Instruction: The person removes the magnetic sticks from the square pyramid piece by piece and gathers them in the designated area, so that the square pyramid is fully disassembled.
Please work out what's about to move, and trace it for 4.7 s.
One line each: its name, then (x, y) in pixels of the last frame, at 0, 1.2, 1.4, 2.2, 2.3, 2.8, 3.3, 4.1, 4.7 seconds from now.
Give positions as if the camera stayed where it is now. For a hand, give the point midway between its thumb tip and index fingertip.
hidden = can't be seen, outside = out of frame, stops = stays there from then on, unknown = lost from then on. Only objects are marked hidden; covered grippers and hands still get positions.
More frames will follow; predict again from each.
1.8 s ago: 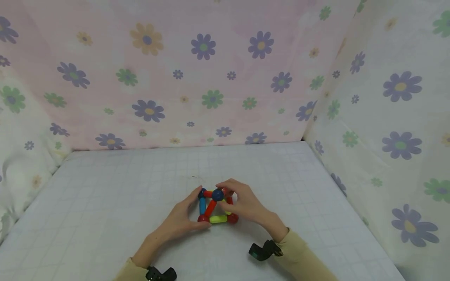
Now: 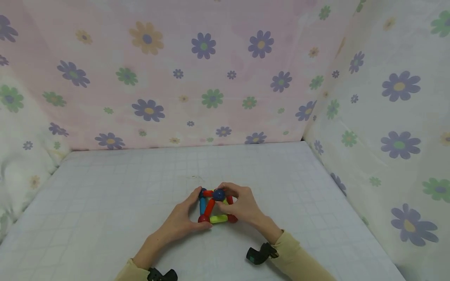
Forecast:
dark blue magnetic ball: (219, 195) (240, 188) (240, 188) (241, 187) (241, 187) (244, 185) (249, 180) (255, 168) (254, 163)
right hand: (221, 198) (242, 190) (242, 189) (243, 189) (244, 189) (247, 186) (251, 181) (256, 167) (256, 163)

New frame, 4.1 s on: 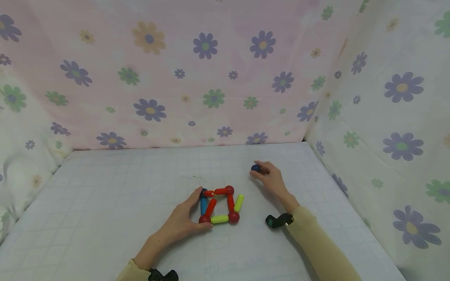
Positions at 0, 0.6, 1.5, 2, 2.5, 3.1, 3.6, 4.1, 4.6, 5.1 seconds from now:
right hand: (257, 168) (257, 163) (258, 164) (258, 164) (262, 163) (254, 176) (246, 193) (239, 203) (240, 206) (242, 208)

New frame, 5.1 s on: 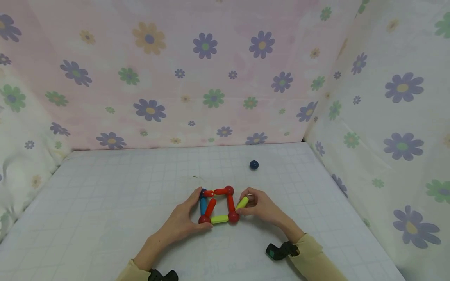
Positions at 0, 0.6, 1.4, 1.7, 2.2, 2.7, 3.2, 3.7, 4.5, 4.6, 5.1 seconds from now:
yellow-green magnetic stick: (242, 204) (243, 205) (243, 205) (244, 205) (245, 205) (247, 192) (248, 172) (254, 171) (257, 175) stops
right hand: (243, 207) (243, 208) (244, 209) (244, 209) (244, 209) (246, 195) (250, 172) (260, 170) (267, 174) stops

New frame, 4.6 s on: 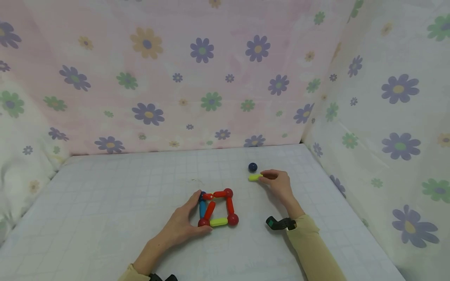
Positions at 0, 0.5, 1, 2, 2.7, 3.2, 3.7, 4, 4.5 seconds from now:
right hand: (265, 175) (265, 175) (265, 175) (261, 167) (232, 186) (226, 193) stops

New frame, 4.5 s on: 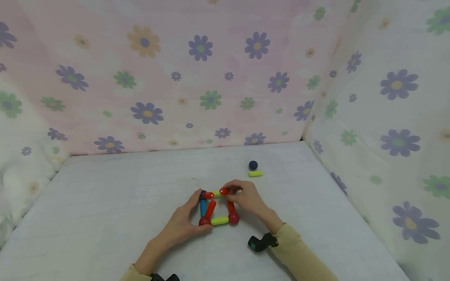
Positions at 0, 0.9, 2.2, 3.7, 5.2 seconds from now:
red magnetic stick: (225, 190) (239, 188) (242, 190) (259, 177) (257, 179)
right hand: (227, 193) (237, 191) (238, 193) (261, 178) (268, 179)

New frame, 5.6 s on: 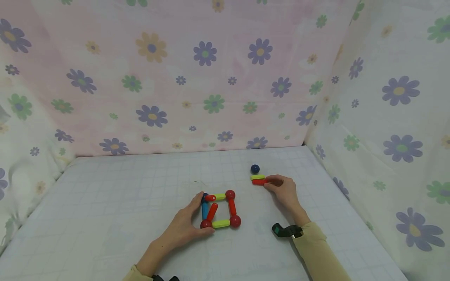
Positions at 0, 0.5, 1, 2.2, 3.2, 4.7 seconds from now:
red magnetic stick: (211, 198) (211, 198) (211, 198) (213, 197) (216, 198) (248, 184)
right hand: (270, 182) (271, 181) (245, 176) (220, 197) (221, 198) (256, 184)

